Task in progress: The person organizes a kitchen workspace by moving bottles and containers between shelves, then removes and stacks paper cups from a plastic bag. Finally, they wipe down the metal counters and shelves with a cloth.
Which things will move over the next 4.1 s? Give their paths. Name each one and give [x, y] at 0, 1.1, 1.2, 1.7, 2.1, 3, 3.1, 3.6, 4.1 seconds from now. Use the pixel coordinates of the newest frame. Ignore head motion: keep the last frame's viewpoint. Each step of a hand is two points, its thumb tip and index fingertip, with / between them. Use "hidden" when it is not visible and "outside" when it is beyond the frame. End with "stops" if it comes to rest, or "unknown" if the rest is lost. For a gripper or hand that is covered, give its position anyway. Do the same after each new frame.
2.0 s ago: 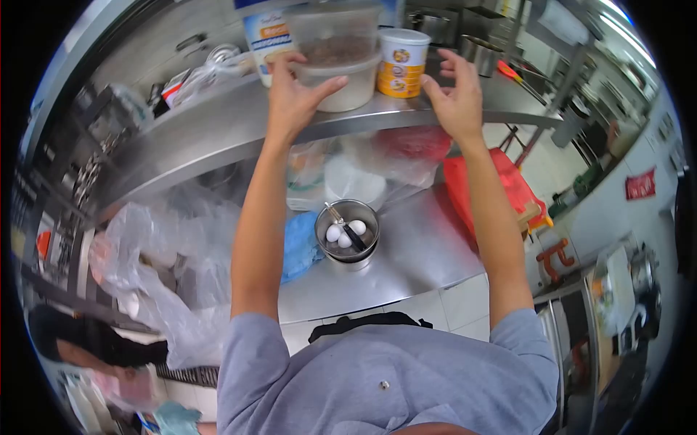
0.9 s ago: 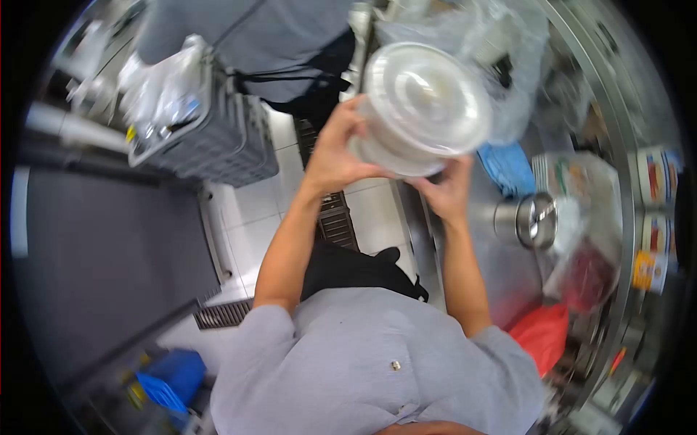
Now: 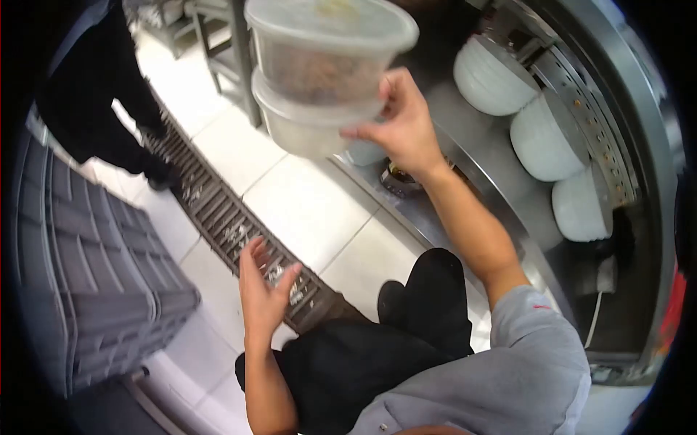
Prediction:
stacked clear lidded food tubs: [325, 74] outside outside hidden hidden hidden hidden hidden hidden
left hand: [295, 264]/[258, 243] [276, 259]/[249, 241] [273, 259]/[251, 245] [332, 411]/[319, 410] unknown
right hand: [341, 132]/[379, 99] [404, 6]/outside [398, 16]/[403, 8] unknown

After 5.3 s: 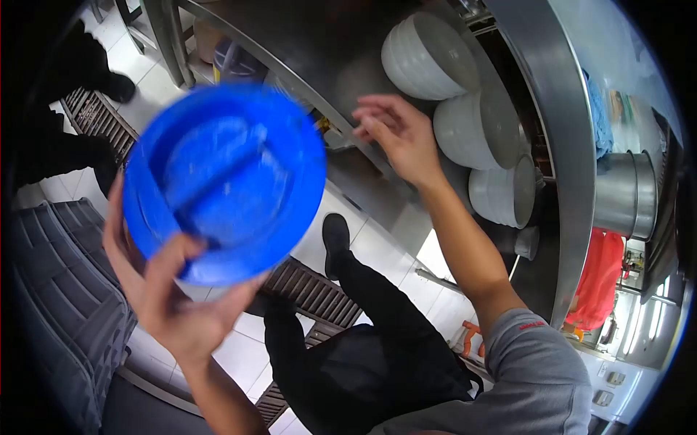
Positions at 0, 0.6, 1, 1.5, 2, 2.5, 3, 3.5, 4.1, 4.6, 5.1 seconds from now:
mayonnaise tub with blue lid: [223, 187] [300, 7] [301, 3] [318, 16] [435, 37] [470, 12] hidden hidden hidden hidden hidden
stack of white bowls: [429, 58] [438, 66] [416, 48] [409, 25] [404, 17] [404, 17] [404, 17] hidden hidden hidden hidden
left hand: [252, 263]/[195, 237] [325, 11]/outside [336, 0]/outside [349, 7]/outside [480, 43]/[484, 9] [461, 38]/[466, 25] [461, 178]/[449, 171] [620, 294]/[619, 264] outside/[512, 422] [568, 428]/[546, 402] outside/[256, 392]
right hand: [366, 116]/[362, 97] [411, 82]/[428, 60] [384, 58]/[401, 34] [387, 35]/[388, 11] [424, 219]/[439, 205] [419, 215]/[438, 199] [412, 226]/[426, 207] unknown

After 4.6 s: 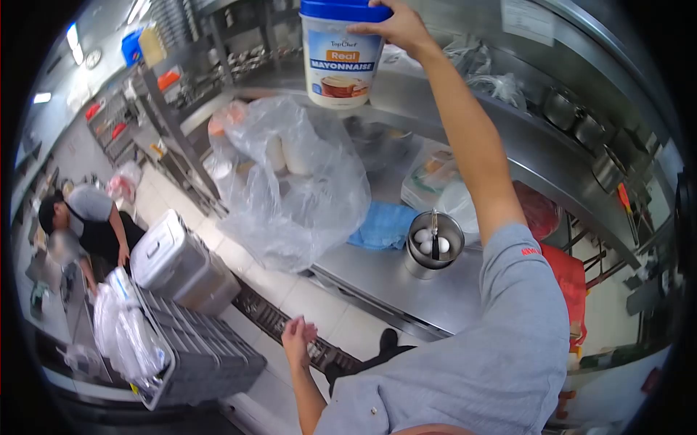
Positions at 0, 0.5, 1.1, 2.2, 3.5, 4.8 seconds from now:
mayonnaise tub with blue lid: [342, 53] [280, 328] [314, 279] [392, 212] hidden hidden
left hand: [300, 319]/[303, 317] [267, 365]/[283, 344] [312, 286]/[315, 279] [339, 356]/[340, 354] [351, 357]/[381, 338] [317, 234]/[319, 237]
right hand: [354, 35]/[370, 13] [295, 329]/[292, 306] [345, 263]/[356, 248] [405, 199]/[415, 192] [404, 338]/[409, 326] [422, 262]/[428, 249]

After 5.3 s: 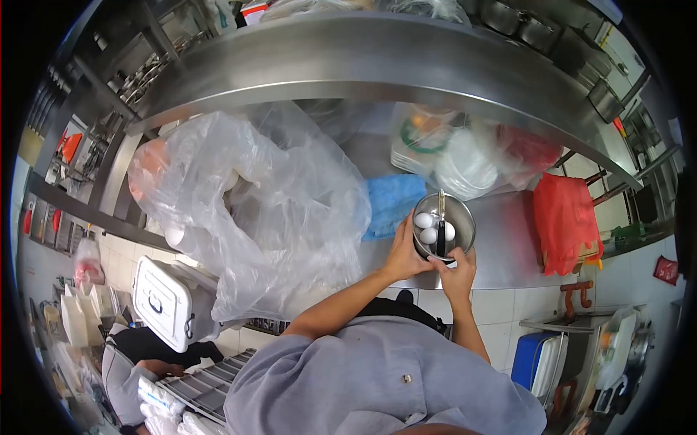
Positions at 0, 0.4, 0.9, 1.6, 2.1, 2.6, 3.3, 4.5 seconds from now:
steel pot with eggs and utensil: [441, 228] [465, 219] [520, 129] [360, 3] hidden hidden hidden hidden
empty steel pot: [428, 254] [426, 251] [382, 232] [301, 33] [330, 41] stops
large clear plastic bag: [256, 207] [256, 207] [256, 207] [256, 207] [256, 207] [254, 230] [199, 254] [213, 220]
clear container with orange lid: [151, 172] [151, 172] [151, 172] [151, 172] [151, 172] [151, 172] [151, 172] [202, 154]
left hand: [436, 264]/[411, 211] [434, 270]/[414, 230] [370, 285]/[344, 270] [309, 43]/[265, 36] [250, 140]/[221, 120] [189, 267]/[182, 262] [113, 252]/[95, 241] [190, 254]/[199, 240]
right hand: [432, 258]/[450, 258] [464, 261]/[484, 257] [576, 151]/[578, 140] outside outside [229, 177]/[214, 165] [157, 173]/[136, 154] [205, 167]/[214, 140]

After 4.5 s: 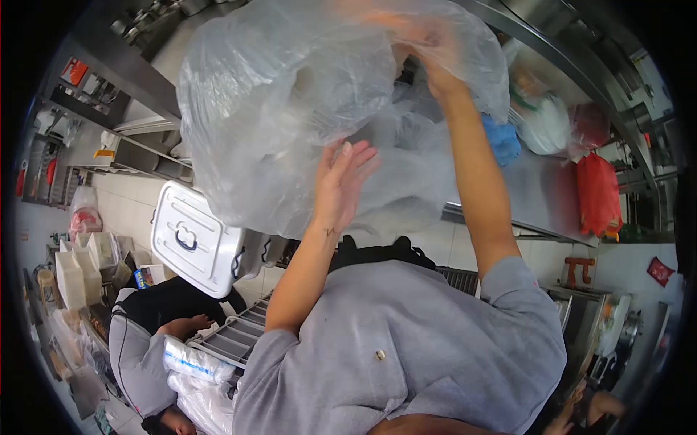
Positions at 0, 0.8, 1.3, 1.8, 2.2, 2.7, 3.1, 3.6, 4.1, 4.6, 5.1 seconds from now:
large clear plastic bag: [327, 120] [420, 190] [420, 190] [420, 190] [420, 190] [420, 190] [420, 190] [420, 190] [339, 137] [320, 137] [342, 153]
clear container with orange lid: [392, 33] [579, 181] [459, 254] [401, 222] [428, 153] hidden hidden hidden hidden hidden hidden
clear tub with dark contents: hidden [488, 224] [392, 286] [380, 317] [393, 307] [391, 297] [487, 257] [594, 39] hidden hidden hidden
jar with yellow lid: hidden hidden hidden hidden hidden hidden hidden hidden hidden [305, 86] [361, 88]
left hand: [345, 144]/[345, 130] [458, 213]/[487, 207] [366, 296]/[379, 277] [362, 318]/[369, 301] [375, 302]/[383, 291] [366, 315]/[370, 298] [440, 270]/[461, 238] [522, 230]/[515, 191] [338, 139]/[344, 93] [241, 119]/[255, 54] [311, 172]/[296, 132]
right hand: [398, 46]/[411, 25] [608, 218]/[607, 199] [479, 274]/[492, 252] [414, 235]/[425, 226] [432, 157]/[441, 146] [422, 300]/[409, 273] [491, 293]/[517, 253] [599, 47]/[609, 47] [563, 89]/[563, 74] [329, 110]/[316, 83] [399, 113]/[392, 85]

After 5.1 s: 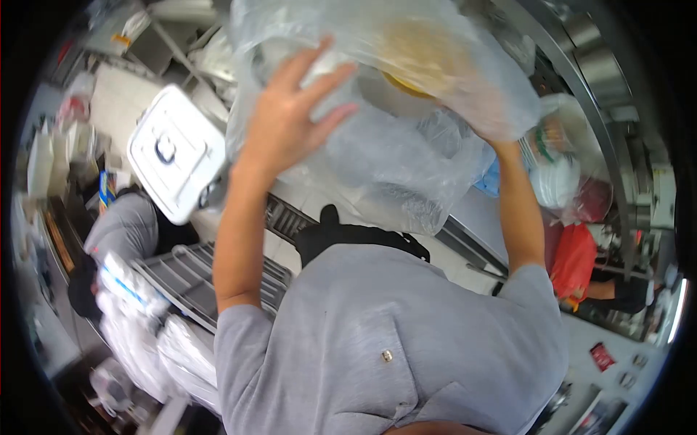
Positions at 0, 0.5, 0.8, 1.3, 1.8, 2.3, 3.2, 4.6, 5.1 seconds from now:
large clear plastic bag: [376, 114] [340, 152] [340, 152] [340, 152] [391, 102] [357, 94] [407, 65] [380, 96] [419, 93]
jar with yellow lid: [419, 65] [313, 266] [316, 241] [362, 150] hidden hidden hidden hidden hidden
stack of white paper cups: [348, 65] [348, 65] [348, 65] [348, 65] [348, 65] [348, 65] [368, 121] hidden hidden
left hand: [349, 113]/[359, 65] [335, 285]/[311, 281] [333, 251]/[313, 248] [359, 163]/[357, 155] [293, 188]/[286, 184] [326, 114]/[295, 117] [326, 118]/[327, 105] [314, 170]/[293, 156] [355, 153]/[362, 128]
right hand: [445, 103]/[451, 76] [355, 251]/[335, 241] [364, 169]/[345, 171] [414, 185]/[383, 180] [439, 89]/[433, 76] outside [370, 155]/[393, 98] outside [513, 105]/[519, 100]

